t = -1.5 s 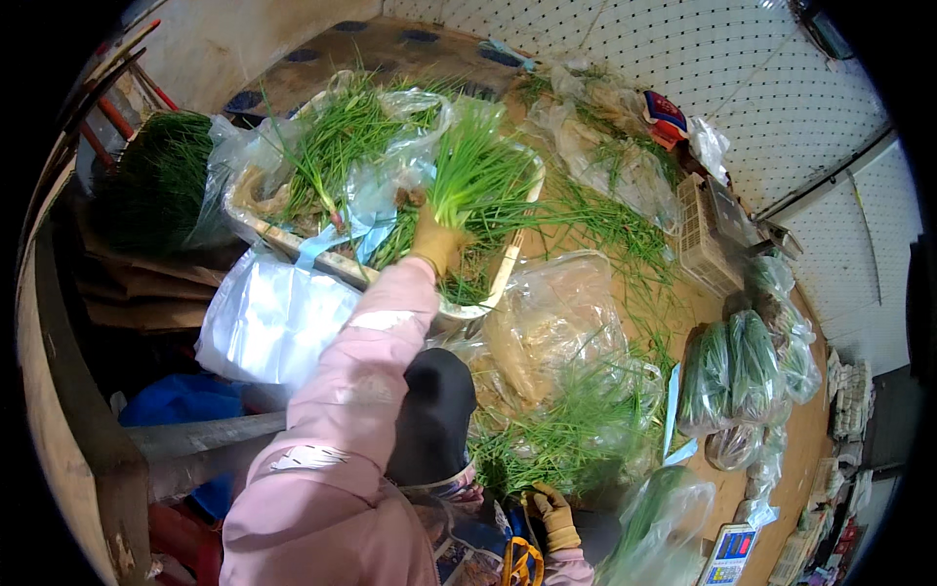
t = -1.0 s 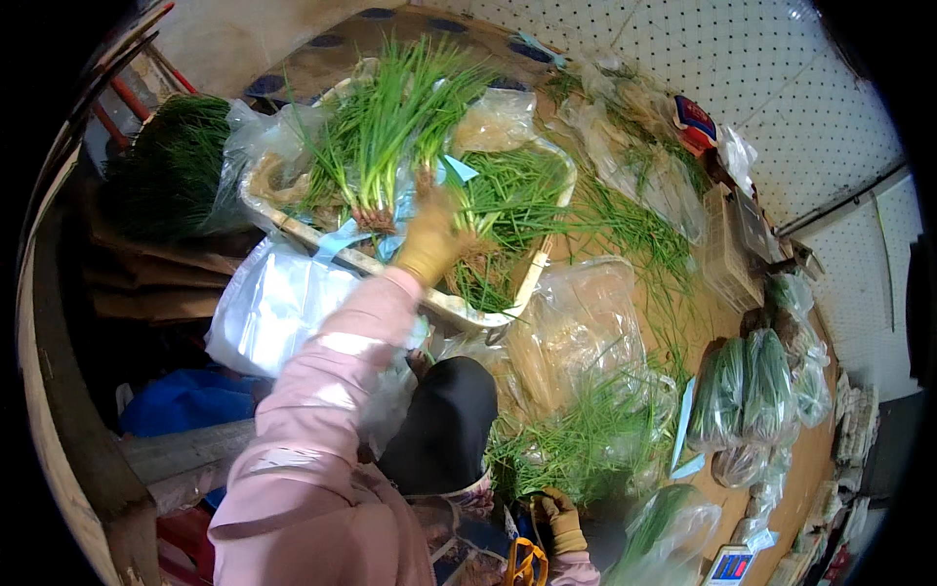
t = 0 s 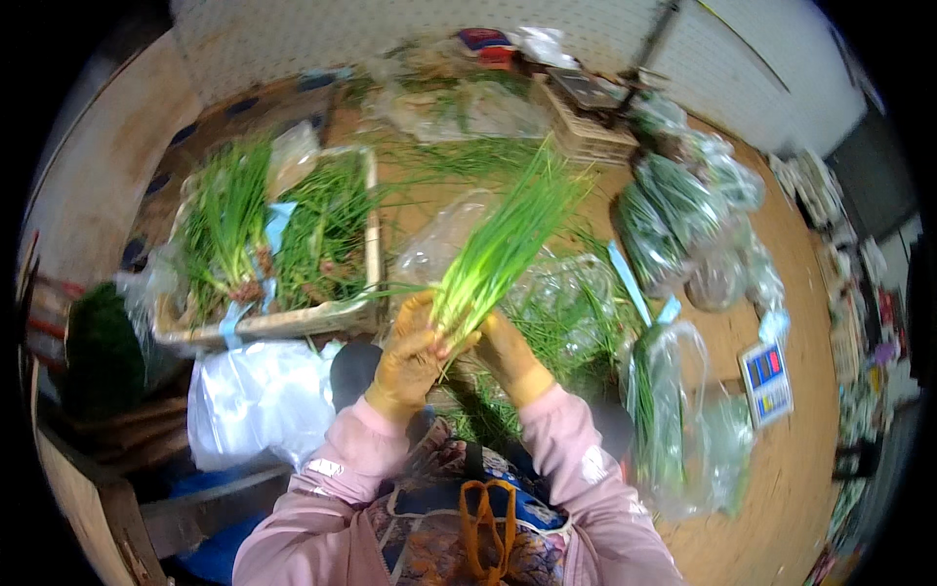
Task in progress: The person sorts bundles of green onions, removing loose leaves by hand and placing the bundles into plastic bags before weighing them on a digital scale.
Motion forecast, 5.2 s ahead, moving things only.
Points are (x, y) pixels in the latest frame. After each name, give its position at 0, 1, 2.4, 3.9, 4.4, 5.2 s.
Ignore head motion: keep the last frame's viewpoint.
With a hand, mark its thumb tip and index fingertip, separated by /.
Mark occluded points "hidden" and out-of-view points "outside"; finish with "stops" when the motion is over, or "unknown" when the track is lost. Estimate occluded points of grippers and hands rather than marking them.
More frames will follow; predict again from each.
bunch of green onions: (502, 246) (487, 294) (503, 328) (493, 327) (500, 332) (494, 335)
left hand: (436, 333)/(439, 294) (480, 371)/(485, 355) (459, 400)/(476, 395) (470, 395)/(480, 393) (475, 401)/(481, 395) (476, 408)/(476, 399)
right hand: (480, 320)/(464, 306) (550, 344)/(551, 338) (549, 273)/(550, 277) (603, 304)/(618, 295) (518, 305)/(525, 317) (591, 290)/(607, 283)

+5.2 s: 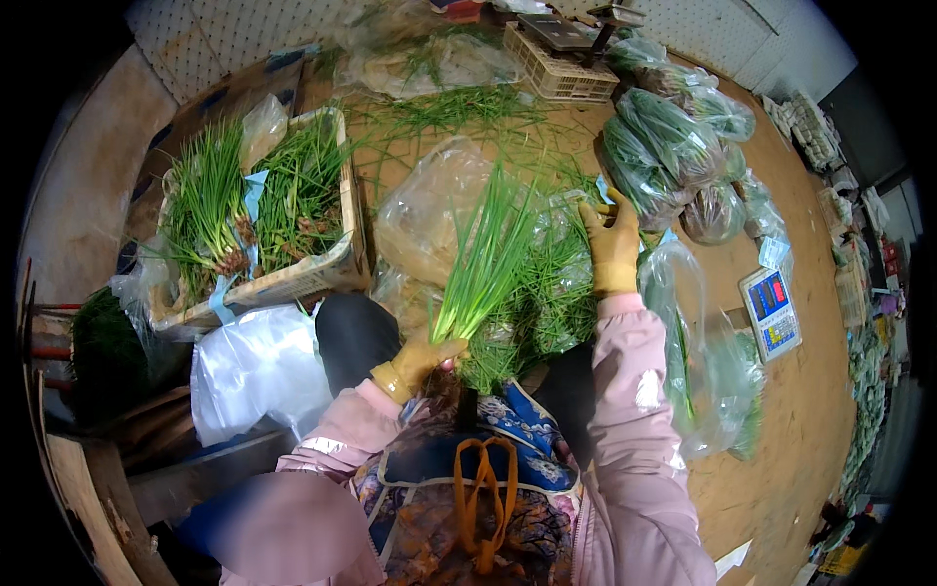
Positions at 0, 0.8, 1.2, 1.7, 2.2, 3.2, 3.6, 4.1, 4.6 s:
bunch of green onions: (483, 264) (487, 258) (486, 251) (494, 259) (515, 277) (508, 288) (509, 291) stops
left hand: (469, 341)/(469, 332) (475, 332)/(474, 324) (475, 327)/(476, 313) (456, 346)/(461, 331) (446, 373)/(453, 359) (439, 383)/(446, 367) stops
right hand: (582, 212)/(599, 205) (491, 277)/(500, 287) (472, 299)/(481, 304) (594, 220)/(597, 204) (607, 194)/(611, 186) (575, 224)/(570, 211) (578, 229)/(580, 222) (605, 211)/(596, 173) (648, 200)/(655, 187)

